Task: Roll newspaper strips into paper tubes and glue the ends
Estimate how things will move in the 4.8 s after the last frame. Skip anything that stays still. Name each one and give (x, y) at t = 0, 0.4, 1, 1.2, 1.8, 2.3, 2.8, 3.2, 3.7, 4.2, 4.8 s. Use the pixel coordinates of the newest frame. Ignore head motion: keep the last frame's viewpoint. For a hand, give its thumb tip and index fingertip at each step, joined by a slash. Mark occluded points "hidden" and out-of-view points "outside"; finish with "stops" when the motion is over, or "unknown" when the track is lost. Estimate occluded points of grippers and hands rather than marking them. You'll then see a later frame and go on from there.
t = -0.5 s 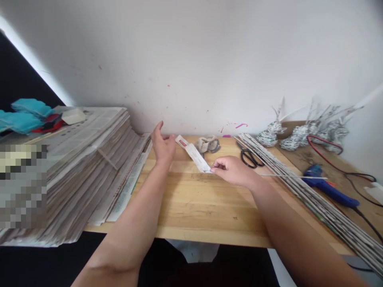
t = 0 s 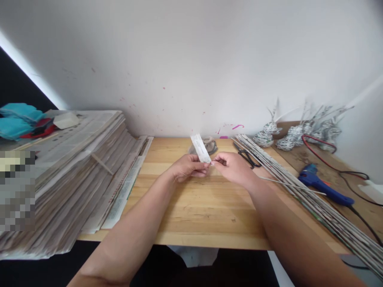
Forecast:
left hand: (211, 166)/(209, 164) (213, 166)/(210, 162) (210, 164)/(198, 155) (215, 167)/(211, 163) (215, 165)/(214, 162) (215, 164)/(211, 162) stops

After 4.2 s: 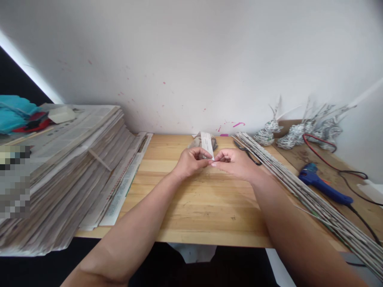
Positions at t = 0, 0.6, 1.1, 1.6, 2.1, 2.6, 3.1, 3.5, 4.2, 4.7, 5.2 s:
right hand: (213, 163)/(216, 163) (216, 160)/(219, 161) (214, 160)/(216, 161) (214, 161)/(215, 162) (213, 159)/(211, 157) (209, 159)/(207, 158) (211, 158)/(208, 158) (210, 159)/(210, 160) (209, 160)/(211, 167) stops

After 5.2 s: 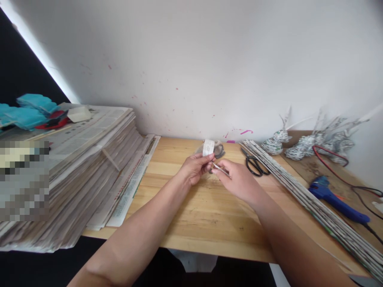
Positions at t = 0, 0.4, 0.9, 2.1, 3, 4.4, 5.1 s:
partly rolled newspaper strip tube: (215, 165) (214, 164) (213, 165) (212, 163) (213, 164) (210, 159) (210, 158)
left hand: (214, 155)/(214, 155) (215, 155)/(214, 155) (212, 154)/(212, 154) (211, 153)/(212, 152) (211, 154)/(213, 152) (207, 147)/(207, 148) (207, 147)/(209, 147)
right hand: (217, 168)/(219, 174) (217, 168)/(218, 173) (217, 167)/(216, 177) (216, 168)/(216, 174) (215, 168)/(218, 175) (212, 163)/(215, 156) (212, 163)/(213, 163)

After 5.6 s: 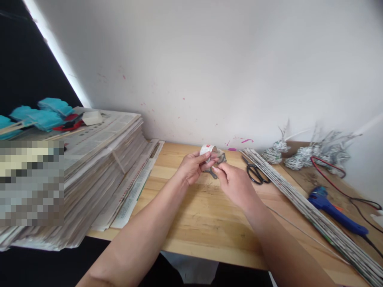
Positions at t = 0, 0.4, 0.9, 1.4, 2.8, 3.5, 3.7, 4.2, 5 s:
left hand: (210, 154)/(212, 152) (210, 153)/(212, 152) (209, 153)/(211, 152) (208, 152)/(210, 152) (207, 151)/(208, 152) (206, 151)/(208, 153) (205, 150)/(207, 152) (205, 149)/(205, 151) (203, 150)/(204, 152)

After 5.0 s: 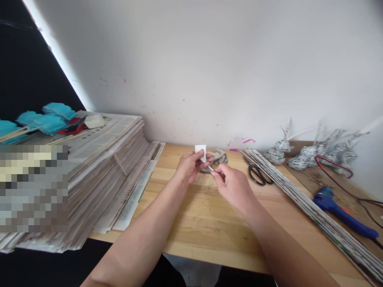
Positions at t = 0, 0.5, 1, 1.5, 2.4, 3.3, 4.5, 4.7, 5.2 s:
partly rolled newspaper strip tube: (210, 167) (209, 167) (212, 168) (211, 167) (213, 165) (216, 162) (213, 165) (216, 164) (219, 165)
left hand: (204, 151)/(205, 153) (205, 152)/(206, 154) (210, 155)/(209, 154) (206, 153)/(204, 151) (206, 147)/(203, 145) (211, 162)/(214, 162) (193, 143)/(197, 144) (212, 168)/(215, 167) (207, 163)/(215, 171)
right hand: (215, 172)/(215, 175) (215, 172)/(214, 176) (216, 173)/(217, 175) (216, 172)/(215, 175) (220, 171)/(218, 172) (222, 169)/(220, 169) (220, 171)/(218, 173) (223, 169)/(221, 170) (224, 168)/(222, 169)

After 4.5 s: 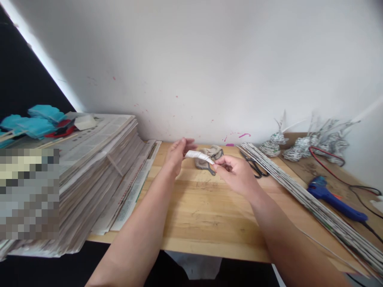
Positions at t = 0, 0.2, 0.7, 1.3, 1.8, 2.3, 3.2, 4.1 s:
left hand: (188, 139)/(192, 140) (207, 164)/(211, 162) (202, 159)/(210, 167) (197, 150)/(196, 144) (208, 159)/(209, 160) (201, 158)/(202, 157) (196, 151)/(206, 150) (213, 160)/(211, 162)

